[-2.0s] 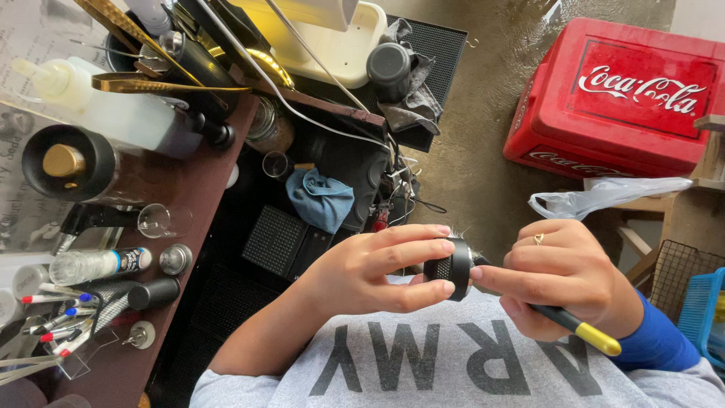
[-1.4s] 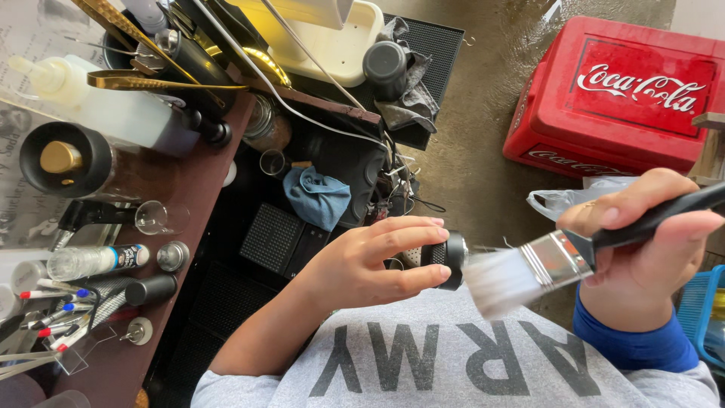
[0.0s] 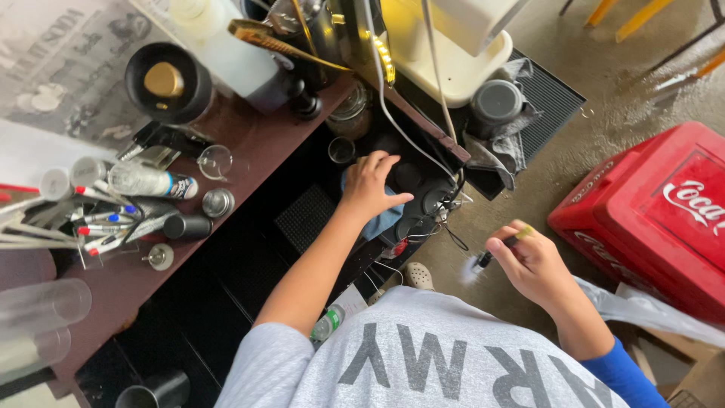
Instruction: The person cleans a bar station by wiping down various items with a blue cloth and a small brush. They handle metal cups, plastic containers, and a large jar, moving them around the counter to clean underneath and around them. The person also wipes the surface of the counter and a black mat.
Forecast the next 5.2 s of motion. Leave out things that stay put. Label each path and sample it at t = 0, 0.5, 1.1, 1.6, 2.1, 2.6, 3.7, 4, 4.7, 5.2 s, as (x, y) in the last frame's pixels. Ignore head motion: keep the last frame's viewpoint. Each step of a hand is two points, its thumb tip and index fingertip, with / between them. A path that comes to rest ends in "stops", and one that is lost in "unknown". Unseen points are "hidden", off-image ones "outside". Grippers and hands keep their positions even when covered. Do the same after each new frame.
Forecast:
black-handled brush with yellow tip: (489, 255) (395, 184) (361, 209) (412, 241) (358, 191) (346, 113) (355, 103) (272, 166) (300, 151) (309, 132)
blue cloth: (383, 215) (306, 212) (198, 313) (232, 303) stops
black coffee tamper: (301, 99) (301, 99) (301, 99) (296, 96) (250, 164) (264, 289) (293, 283) (302, 279) (275, 290) (262, 299)
left hand: (406, 198)/(395, 159) (320, 214)/(304, 206) (249, 290)/(225, 271) (288, 121)/(256, 94) (231, 180)/(208, 174) (252, 301)/(237, 299) (288, 295)/(275, 286) (299, 292)/(287, 283) (277, 300)/(265, 294) (265, 307)/(252, 301)
right hand: (491, 243)/(496, 246) (396, 208)/(401, 176) (363, 237)/(368, 203) (405, 239)/(408, 233) (367, 200)/(363, 183) (338, 114)/(336, 106) (348, 100)/(348, 93) (280, 159)/(270, 153) (301, 158)/(296, 147) (309, 130)/(302, 120)

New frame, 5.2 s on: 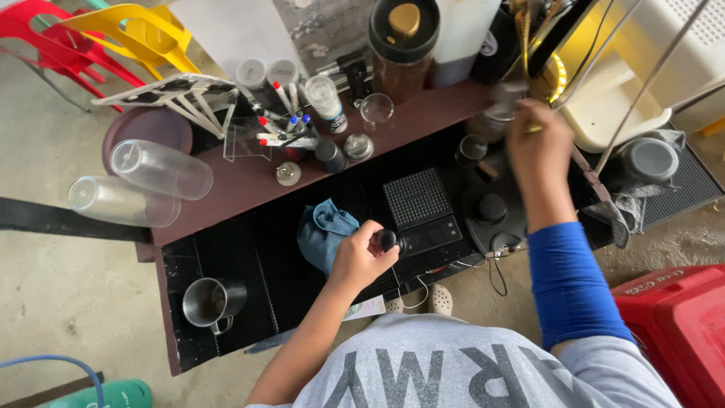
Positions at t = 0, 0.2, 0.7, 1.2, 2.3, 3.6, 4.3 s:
black-handled brush with yellow tip: (519, 110) (482, 112) (493, 128) (427, 176) (413, 182) (335, 198) (480, 154)
black coffee tamper: (386, 240) (382, 245) (367, 248) (359, 254) stops
small black cup: (330, 155) (330, 155) (330, 155) (309, 165) (228, 181) stops
small round metal tin: (358, 146) (358, 146) (358, 146) (358, 146) (317, 189) (259, 250) (259, 250)
metal disc with stem: (288, 173) (288, 173) (288, 173) (288, 173) (288, 173) (282, 238) hidden
left hand: (396, 247)/(384, 237) (388, 250)/(375, 240) (376, 256)/(361, 241) (317, 172)/(291, 156) (322, 199)/(301, 188) (296, 247)/(283, 241) (273, 216)/(272, 224)
right hand: (521, 108)/(519, 96) (485, 120)/(486, 106) (497, 137)/(496, 122) (434, 183)/(428, 166) (417, 184)/(411, 174) (339, 201)/(333, 189) (474, 150)/(473, 151)

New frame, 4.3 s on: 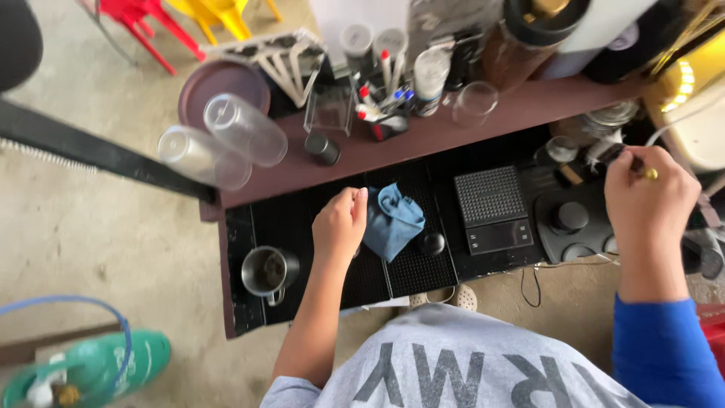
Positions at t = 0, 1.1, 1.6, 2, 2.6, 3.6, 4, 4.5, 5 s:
black-handled brush with yellow tip: (620, 158) (561, 151) (577, 142) (401, 174) (444, 174) (382, 161) (622, 142) (476, 153) (488, 175)
small glass cup with handle: (475, 103) (495, 149) (407, 192) (362, 267) hidden (346, 272) stops
black holder with markers: (384, 111) (384, 111) (384, 111) (384, 111) (384, 111) (258, 199) (281, 227) (281, 220) (271, 214)
left hand: (363, 191)/(358, 199) (489, 176)/(492, 151) (408, 216)/(406, 180) (368, 285)/(363, 253) (366, 269)/(344, 229) (280, 219)/(217, 164) (289, 249)/(261, 211) (292, 245)/(259, 199) (450, 84)/(427, 41)
right hand: (614, 152)/(610, 153) (570, 151)/(559, 144) (575, 139)/(569, 127) (406, 186)/(401, 173) (456, 187)/(451, 170) (392, 157)/(382, 154) (602, 132)/(601, 124) (491, 155)/(483, 148) (496, 185)/(491, 170)

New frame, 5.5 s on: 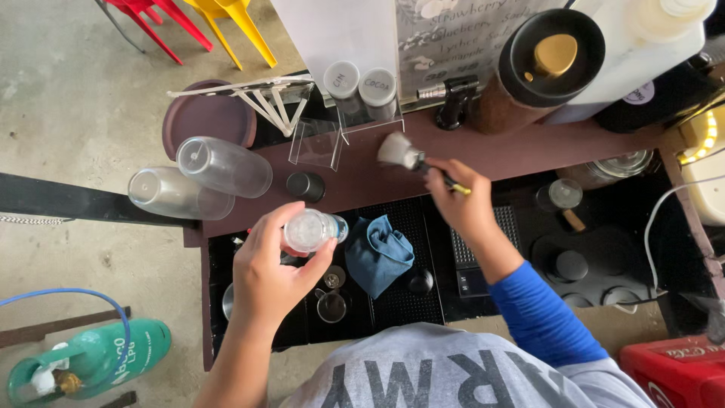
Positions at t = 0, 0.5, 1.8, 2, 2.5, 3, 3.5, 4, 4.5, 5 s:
black-handled brush with yellow tip: (424, 167) (448, 196) (442, 153) (449, 146) (465, 167) (527, 199) (495, 171) (612, 225) (592, 216) (717, 235)
clear salt grinder bottle: (314, 230) (333, 237) (358, 196) (375, 137) (366, 131) (358, 125) stops
black kitchen torch: (455, 101) (455, 101) (455, 101) (455, 101) (455, 101) (474, 107) (477, 101) hidden hidden hidden
large jar with black and gold lid: (535, 75) (535, 75) (535, 75) (535, 75) (535, 75) (535, 75) (535, 75) (561, 73) (582, 79) (577, 50)
left hand: (330, 238)/(299, 202) (347, 250)/(323, 214) (369, 209)/(344, 175) (390, 147)/(365, 114) (436, 125)/(412, 81) (476, 106)/(461, 90) (473, 104)/(465, 84) (572, 54)/(566, 27) (614, 132)/outside (630, 128)/outside
right hand: (432, 175)/(429, 165) (454, 212)/(454, 194) (444, 163)/(448, 151) (454, 150)/(458, 150) (470, 174)/(467, 162) (525, 216)/(530, 194) (494, 187)/(502, 176) (608, 247)/(614, 222) (594, 223)/(595, 206) (720, 221)/(717, 221)

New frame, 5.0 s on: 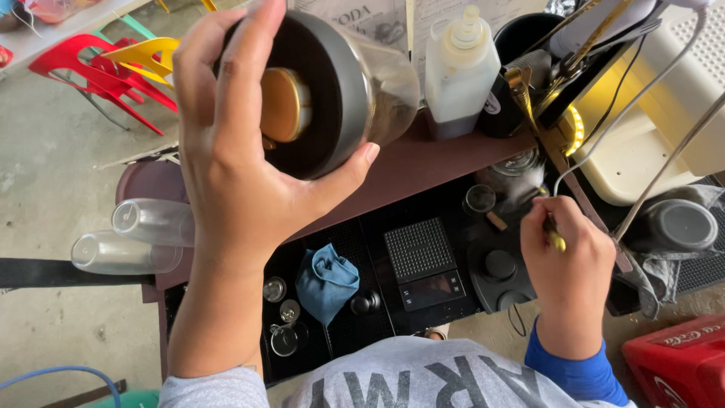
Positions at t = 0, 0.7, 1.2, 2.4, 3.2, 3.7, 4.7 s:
black-handled brush with yellow tip: (540, 212) (495, 186) (568, 207) (490, 132) (567, 219) (554, 193) (462, 227)
large jar with black and gold lid: (328, 96) (407, 115) (427, 121) stops
translucent plastic jug with nozzle: (460, 76) (460, 76) (460, 76) (481, 21) (477, 66) (476, 65) (463, 50)
left hand: (347, 149)/(271, 33) (427, 147)/(410, 47) (453, 143)/(434, 60) (490, 45)/outside (483, 71)/outside (480, 67)/outside (319, 255)/(317, 255)
right hand: (539, 200)/(539, 200) (489, 199)/(493, 191) (569, 221)/(577, 207) (484, 143)/(492, 139) (569, 224)/(571, 215) (555, 203)/(556, 191) (467, 238)/(465, 224)

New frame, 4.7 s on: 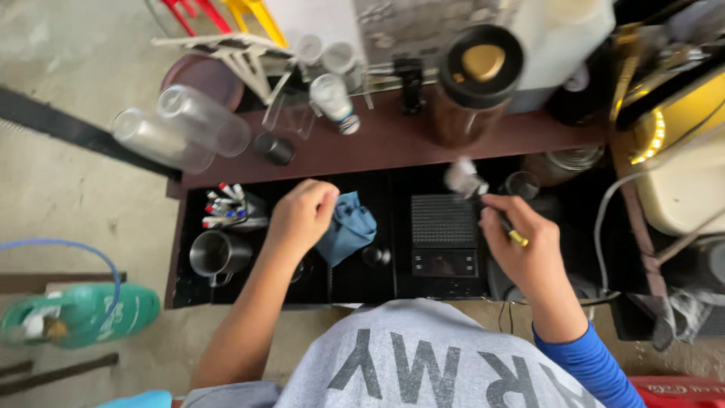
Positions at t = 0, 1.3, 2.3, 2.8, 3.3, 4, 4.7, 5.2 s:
black-handled brush with yellow tip: (485, 201) (378, 209) (388, 191) (389, 206) stops
small glass cup with handle: (299, 270) (285, 255) (294, 212) (283, 214) (292, 231) (403, 121) (389, 118) (402, 131)
left hand: (334, 194)/(332, 193) (294, 267)/(280, 236) (303, 227)/(286, 193) (294, 230)/(280, 196) (302, 248)/(288, 212) (403, 146)/(400, 98) (379, 160)/(365, 136) (359, 167)/(349, 158)
right hand: (487, 214)/(489, 199) (377, 224)/(369, 204) (387, 206)/(371, 189) (347, 152)/(369, 132) (348, 142)/(372, 115) (467, 144)/(501, 137) (451, 129)/(483, 130) (395, 151)/(425, 115)

